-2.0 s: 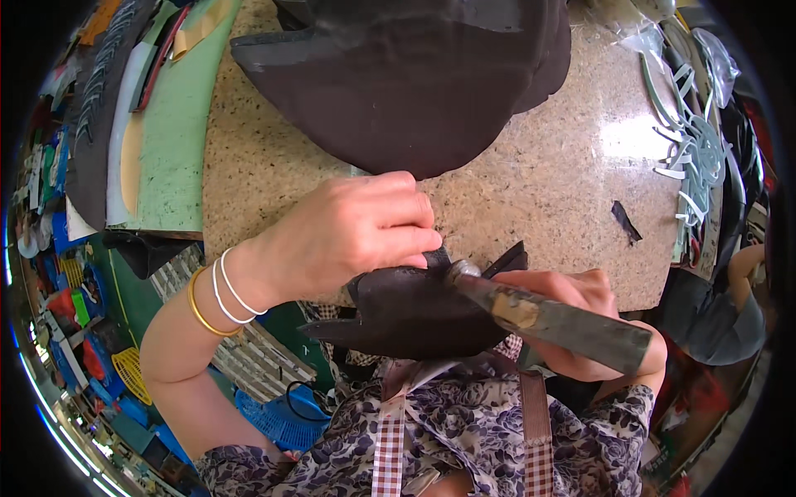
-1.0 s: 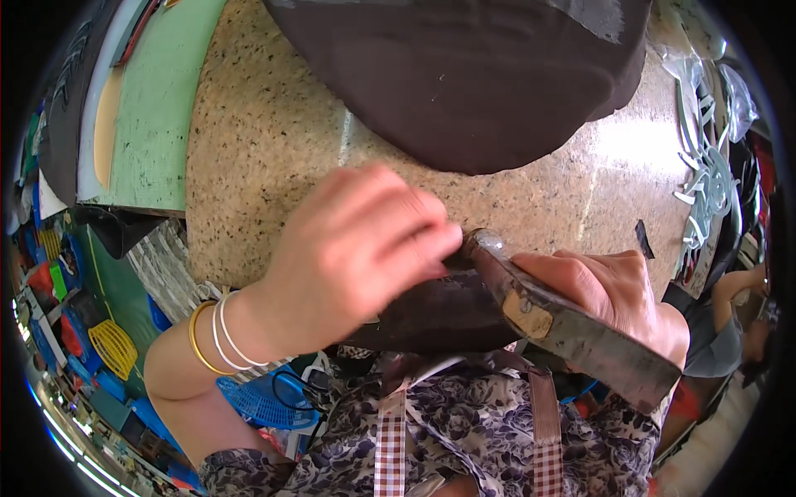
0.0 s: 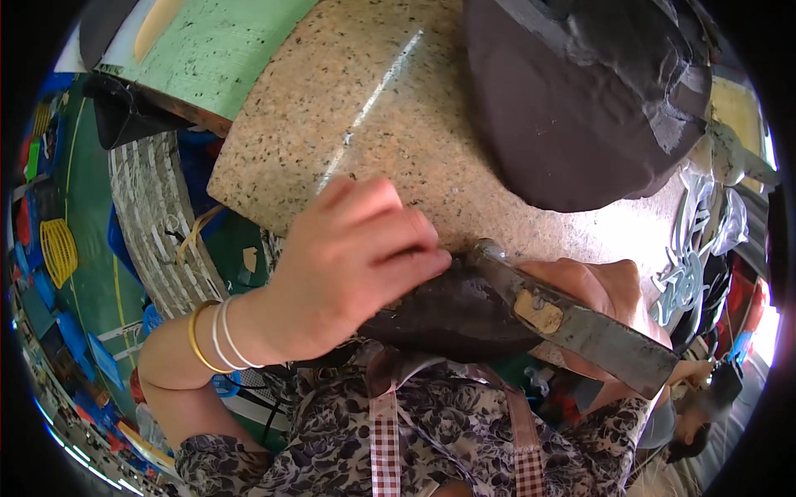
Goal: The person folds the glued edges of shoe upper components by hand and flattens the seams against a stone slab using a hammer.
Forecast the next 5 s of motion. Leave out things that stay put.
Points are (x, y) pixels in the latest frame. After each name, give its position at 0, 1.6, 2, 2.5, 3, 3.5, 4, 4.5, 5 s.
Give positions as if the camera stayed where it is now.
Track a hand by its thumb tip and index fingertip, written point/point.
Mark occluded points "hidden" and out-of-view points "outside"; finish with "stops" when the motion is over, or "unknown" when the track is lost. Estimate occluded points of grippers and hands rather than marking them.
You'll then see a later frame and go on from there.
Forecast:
hammer with wooden handle: (550, 317) (525, 306) (594, 286) (670, 200) (699, 83) (620, 3) outside outside (633, 14)
dark brown shoe upper piece: (448, 313) (465, 317) (477, 329) (551, 94) (595, 23) (615, 24) stops
pile of folded brown shoe uppers: (585, 93) (585, 93) (585, 93) (629, 57) (626, 9) stops
left hand: (415, 274)/(431, 254) (416, 320)/(420, 293) (448, 319)/(450, 302) (522, 229)/(615, 165) (628, 82)/(669, 27) unknown
right hand: (527, 335)/(527, 271) (502, 312)/(489, 263) (573, 287)/(587, 256) (665, 159)/(669, 154) (703, 54)/(712, 68) (625, 3)/outside outside outside outside

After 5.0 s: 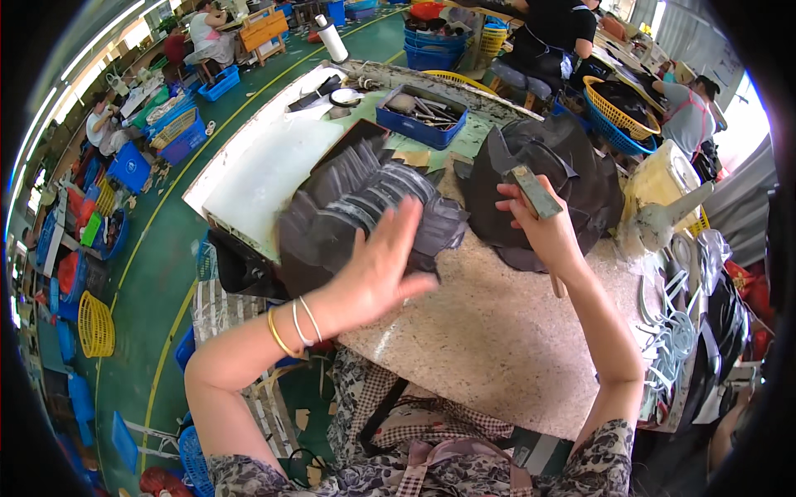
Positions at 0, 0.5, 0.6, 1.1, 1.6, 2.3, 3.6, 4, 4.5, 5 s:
hammer with wooden handle: (539, 205) (444, 232) (414, 235) (382, 244) (380, 252) (389, 260) (531, 420) (539, 409) (529, 415) (536, 407)
dark brown shoe upper piece: hidden (340, 285) (344, 287) (340, 291) (321, 286) (319, 278) (470, 406) (469, 407) (472, 402) (479, 405)
left hand: (409, 242)/(406, 191) (353, 256)/(338, 210) (352, 255)/(338, 210) (351, 255)/(336, 235) (317, 244)/(311, 240) (321, 243)/(328, 229) (491, 377)/(498, 368) (478, 385)/(492, 378) (473, 381)/(489, 372) (469, 387)/(483, 375)
right hand: (513, 202)/(515, 188) (421, 239)/(417, 219) (396, 240)/(393, 221) (379, 242)/(382, 225) (381, 248)/(379, 231) (377, 282)/(369, 269) (531, 437)/(534, 400) (527, 423)/(535, 398) (526, 418)/(531, 396) (527, 411)/(531, 387)

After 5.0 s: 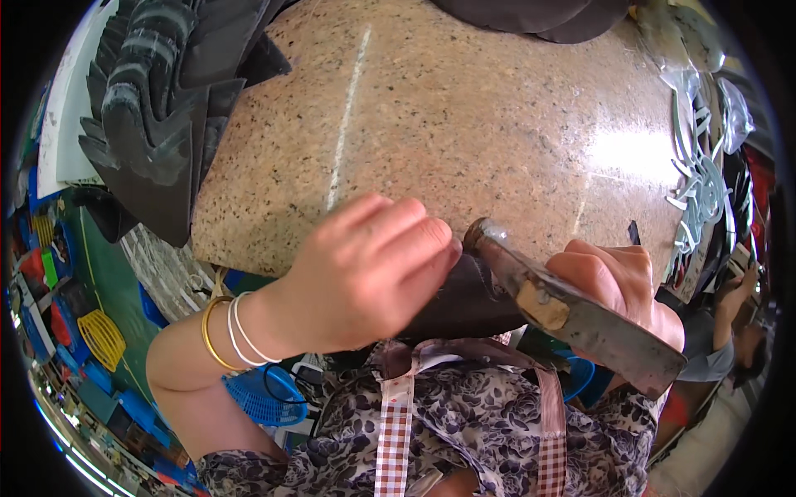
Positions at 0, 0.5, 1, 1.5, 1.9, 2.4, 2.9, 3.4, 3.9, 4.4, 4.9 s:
hammer with wooden handle: (553, 308) (534, 288) (547, 287) (539, 287) (538, 275) (526, 277) (523, 277) (519, 285) (735, 202) (199, 13) (194, 75)
dark brown shoe upper piece: (454, 302) (443, 296) (454, 300) (448, 294) (464, 289) (470, 287) (481, 288) (478, 289) outside outside outside
dark brown shoe upper piece: (147, 168) (147, 168) (147, 168) (147, 168) (147, 168) (147, 168) (147, 168) (147, 168) (147, 168) (147, 168) (160, 188)
left hand: (430, 265)/(452, 247) (413, 272)/(426, 251) (428, 252)/(430, 241) (403, 255)/(396, 245) (403, 273)/(402, 246) (395, 280)/(393, 255) (413, 293)/(404, 270) (430, 313)/(429, 278) outside (178, 86)/(140, 74) (174, 104)/(143, 61)
right hand: (537, 307)/(545, 271) (532, 299)/(542, 265) (539, 300)/(548, 263) (529, 298)/(527, 258) (517, 283)/(518, 257) (513, 292)/(508, 256) (499, 297)/(505, 267) (521, 277)/(515, 255) (711, 204)/(714, 177) (173, 58)/(187, 33) (181, 110)/(170, 93)

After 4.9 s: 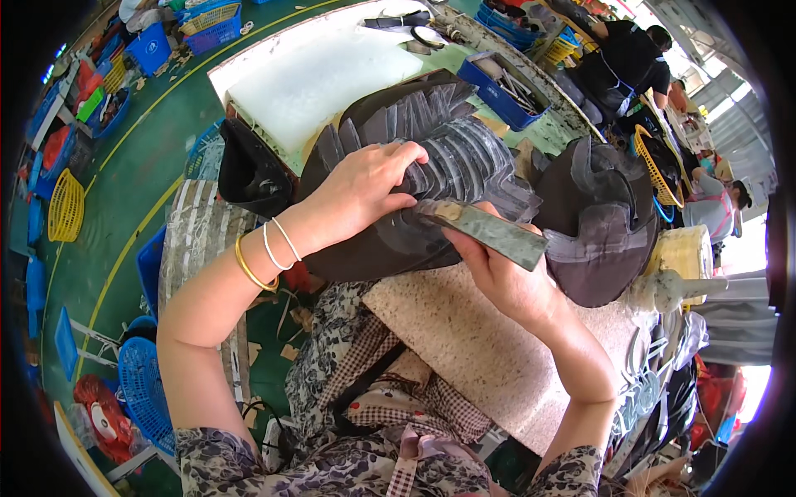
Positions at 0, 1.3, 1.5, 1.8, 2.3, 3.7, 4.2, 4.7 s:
hammer with wooden handle: (479, 227) (548, 392) (579, 413) (570, 425) (543, 419) (543, 401) (545, 386) (541, 385)
dark brown shoe upper piece: (379, 239) (443, 413) (470, 425) (448, 405) (444, 410) (470, 413) (475, 407) (471, 406)
left hand: (408, 198)/(427, 160) (493, 416)/(508, 409) (524, 400)/(530, 398) (501, 374)/(509, 370) (488, 373)/(506, 364) (487, 372)/(498, 364) (470, 370)/(482, 363) (454, 376)/(470, 362)
right hand: (455, 230)/(455, 215) (525, 414)/(525, 408) (559, 432)/(556, 416) (555, 427)/(563, 414) (528, 429)/(540, 409) (536, 403)/(543, 391) (535, 394)/(541, 375) (530, 397)/(537, 377)

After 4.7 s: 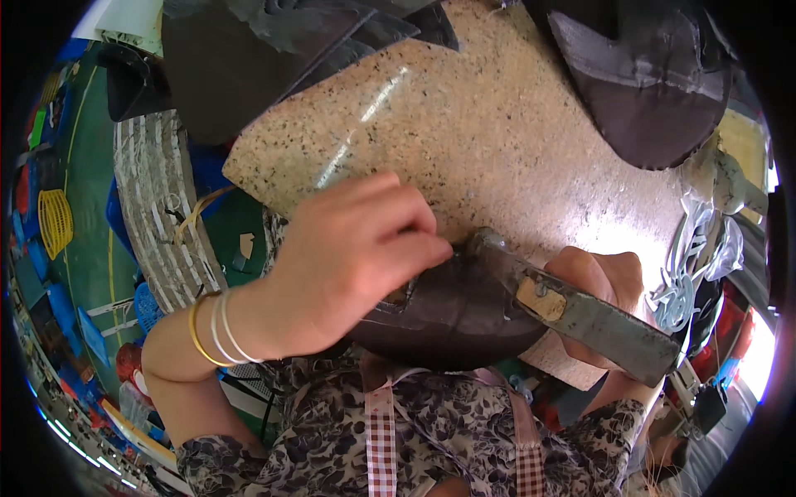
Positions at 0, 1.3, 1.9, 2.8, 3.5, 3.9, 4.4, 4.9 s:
hammer with wooden handle: (557, 304) (547, 302) (534, 305) outside outside outside outside outside
dark brown shoe upper piece: (448, 317) (467, 323) (471, 323) (656, 114) stops
dark brown shoe upper piece: (243, 62) (243, 62) (243, 62) (259, 43) (154, 112) (180, 92) (192, 96) (194, 92)
left hand: (412, 275)/(435, 252) (420, 296)/(425, 277) (442, 328)/(445, 294) outside (116, 72)/(126, 60) (146, 82)/(141, 61) (165, 48)/(145, 41) (192, 23)/(175, 10)
right hand: (538, 321)/(552, 290) (513, 330)/(526, 295) (520, 316)/(533, 294) outside outside outside (172, 40)/outside (233, 20)/outside

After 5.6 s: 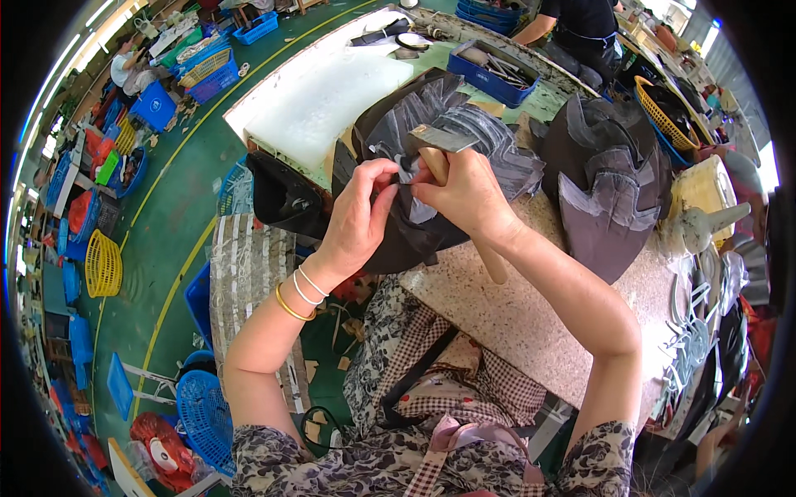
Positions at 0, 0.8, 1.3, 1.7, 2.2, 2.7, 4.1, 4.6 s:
hammer with wooden handle: (448, 176) (501, 162) (616, 340) (583, 405) (581, 400) (597, 403) (597, 372) (599, 376)
dark brown shoe upper piece: (400, 226) (323, 293) (516, 354) (495, 374) (502, 383) (501, 383) (509, 389) (507, 387)
left hand: (394, 191)/(392, 168) (323, 354)/(344, 335) (545, 334)/(550, 321) (544, 333)/(552, 321) (543, 334)/(551, 327) (539, 332)/(548, 325) (529, 335)/(543, 327) (529, 334)/(543, 327)
right hand: (424, 187)/(428, 174) (481, 165)/(486, 151) (597, 354)/(594, 341) (577, 411)/(584, 380) (572, 407)/(580, 385) (580, 402)/(591, 380) (575, 387)/(585, 363) (582, 387)/(588, 369)

